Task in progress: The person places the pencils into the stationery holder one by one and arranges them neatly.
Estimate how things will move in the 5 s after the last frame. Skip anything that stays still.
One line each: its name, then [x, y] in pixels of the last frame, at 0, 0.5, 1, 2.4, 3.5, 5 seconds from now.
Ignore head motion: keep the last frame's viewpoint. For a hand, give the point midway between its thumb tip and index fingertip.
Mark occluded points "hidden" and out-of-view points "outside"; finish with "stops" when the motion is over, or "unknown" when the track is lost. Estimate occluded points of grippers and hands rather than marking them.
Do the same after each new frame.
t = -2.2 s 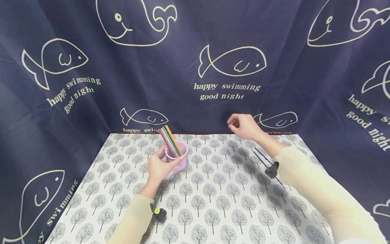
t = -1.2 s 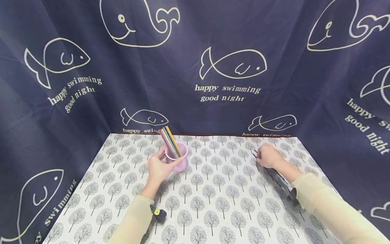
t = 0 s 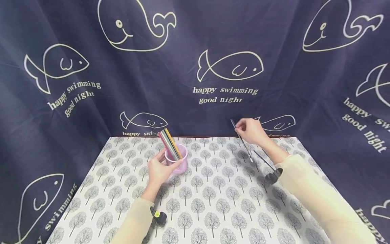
dark purple pencil: [242, 141] [206, 119] [182, 131] [175, 145] hidden hidden
right hand: [240, 129] [209, 110] [186, 122] [179, 138] [241, 126] [265, 157]

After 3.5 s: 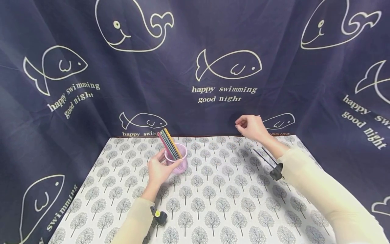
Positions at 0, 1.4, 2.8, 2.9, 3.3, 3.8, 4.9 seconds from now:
black pencil: [269, 164] [269, 164] [178, 133] [176, 137] [172, 142] [170, 144] hidden
right hand: [240, 125] [265, 156] [183, 126] [180, 129] [175, 136] [174, 139] [225, 122]

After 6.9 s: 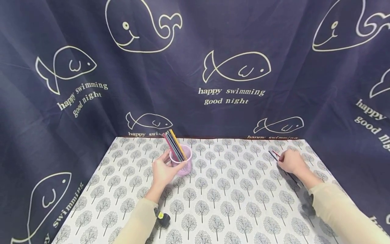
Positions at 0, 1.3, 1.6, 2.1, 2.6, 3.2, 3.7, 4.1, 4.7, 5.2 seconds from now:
dark blue pencil: [283, 167] [244, 137] [228, 126] [203, 121] [185, 134] [180, 145] [177, 145] hidden hidden hidden
right hand: [285, 163] [245, 131] [233, 123] [209, 119] [190, 131] [184, 143] [182, 143] [191, 135] [226, 122] [253, 122]

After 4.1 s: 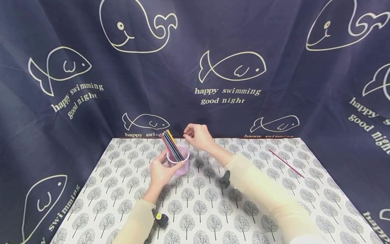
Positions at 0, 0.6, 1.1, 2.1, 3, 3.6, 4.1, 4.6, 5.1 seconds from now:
red pencil: [287, 164] [287, 164] [287, 164] [287, 164] [287, 164] [288, 165] [280, 157] [255, 142] [229, 128]
right hand: [188, 135] [223, 121] [250, 121] [280, 138] [284, 153] [285, 159] [278, 150] [256, 134] [232, 123]

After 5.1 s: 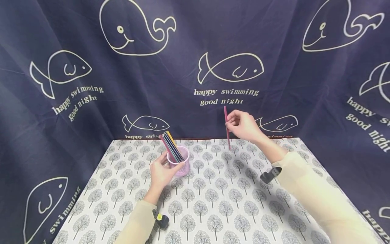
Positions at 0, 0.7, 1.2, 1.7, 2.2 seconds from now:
red pencil: [227, 128] [191, 125] [177, 142] [172, 147] [170, 148]
right hand: [231, 123] [196, 122] [180, 139] [176, 148] [175, 149]

